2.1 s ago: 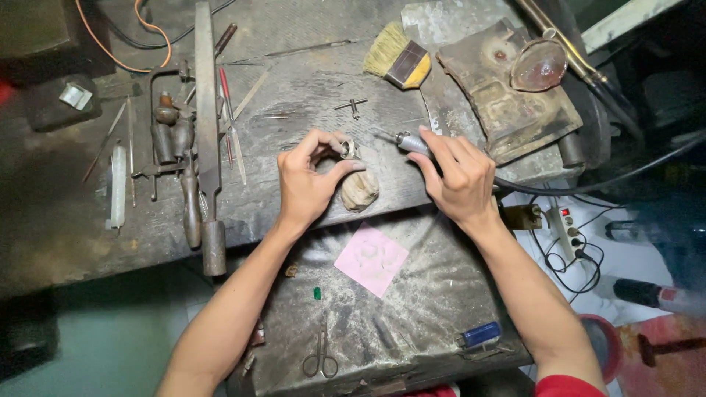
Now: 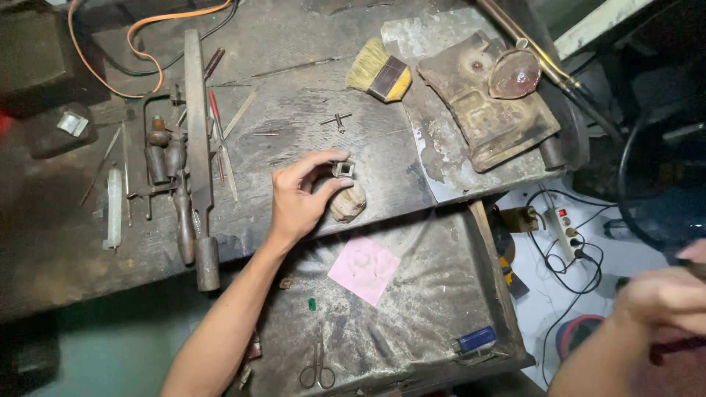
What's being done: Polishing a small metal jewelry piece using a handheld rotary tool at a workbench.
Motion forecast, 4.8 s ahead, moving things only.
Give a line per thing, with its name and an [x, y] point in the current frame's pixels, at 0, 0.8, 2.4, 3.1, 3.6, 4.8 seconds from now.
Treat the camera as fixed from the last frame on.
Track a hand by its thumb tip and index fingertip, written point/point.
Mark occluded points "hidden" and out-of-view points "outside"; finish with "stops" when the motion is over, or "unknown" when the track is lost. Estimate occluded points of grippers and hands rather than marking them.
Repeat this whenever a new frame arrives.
small silver ring with square setting: [344, 169] [322, 159] stops
left hand: [351, 179]/[344, 157] [331, 171]/[320, 144] outside [248, 12]/[237, 11] [240, 20]/[232, 17] unknown
right hand: outside/[691, 253] [393, 169]/[399, 152] [393, 171]/[403, 155] [395, 170]/[403, 154] [395, 171]/[402, 153] [396, 175]/[405, 158]

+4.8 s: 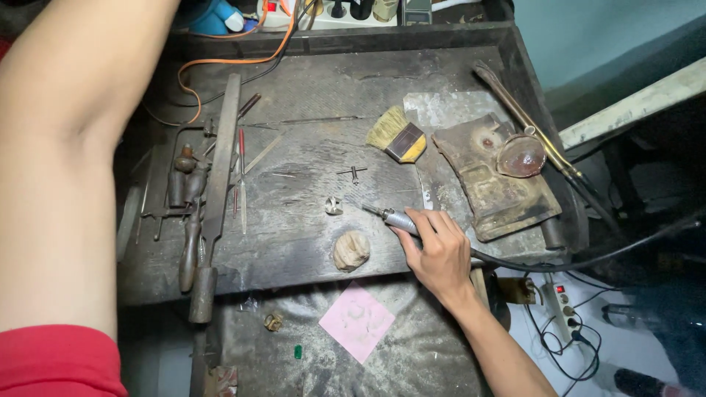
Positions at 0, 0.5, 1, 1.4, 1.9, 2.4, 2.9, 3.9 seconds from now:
small silver ring with square setting: [333, 205] [333, 205] [333, 205] [333, 205] [334, 209] [332, 210] [300, 220] [336, 202]

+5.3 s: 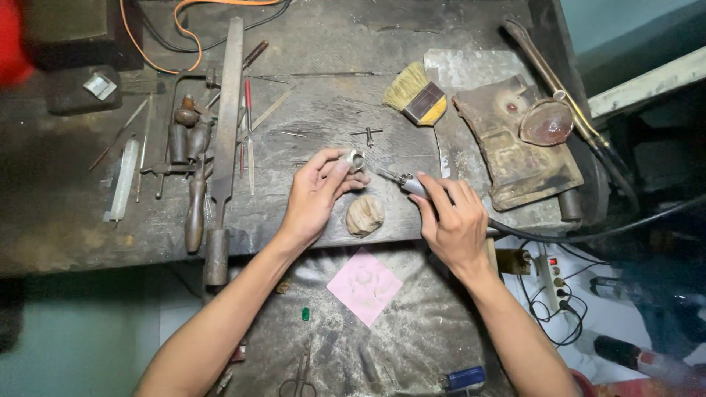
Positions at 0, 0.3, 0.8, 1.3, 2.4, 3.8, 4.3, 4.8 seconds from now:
small silver ring with square setting: [354, 160] [350, 165] [362, 177] [365, 174] stops
left hand: [344, 163]/[351, 150] [352, 171]/[343, 149] [373, 185]/[374, 165] [374, 184]/[377, 162] [374, 185]/[375, 165] stops

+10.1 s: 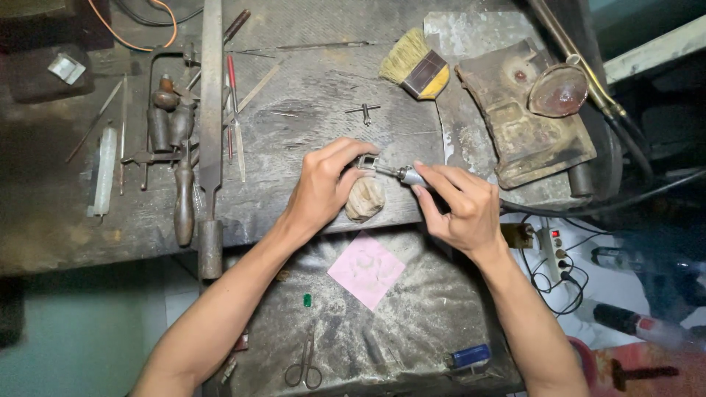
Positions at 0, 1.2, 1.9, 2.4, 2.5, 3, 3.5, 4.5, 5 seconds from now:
small silver ring with square setting: [367, 161] [369, 163] [365, 146] [366, 158] [370, 159] stops
left hand: [369, 168]/[378, 150] [366, 169]/[380, 150] [362, 154]/[372, 129] [373, 167]/[379, 145] [374, 169]/[381, 145] [368, 169]/[378, 148] stops

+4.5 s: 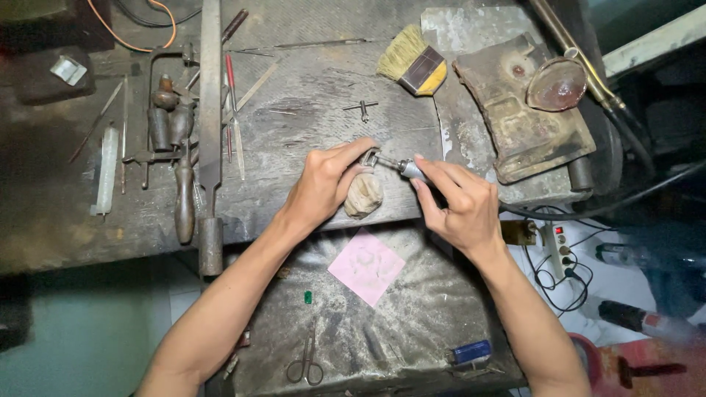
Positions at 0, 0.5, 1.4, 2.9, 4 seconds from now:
small silver ring with square setting: [370, 157] [370, 157] [368, 156] [357, 149] [367, 158]

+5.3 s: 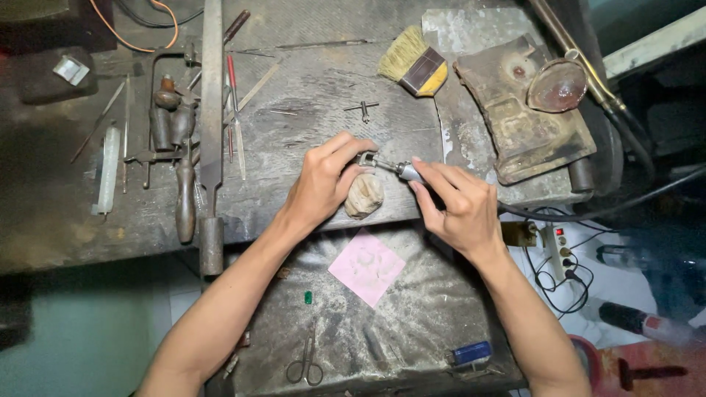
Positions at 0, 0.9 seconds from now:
small silver ring with square setting: [367, 159] [366, 145]
left hand: [367, 166]/[375, 148] [368, 157]/[371, 130]

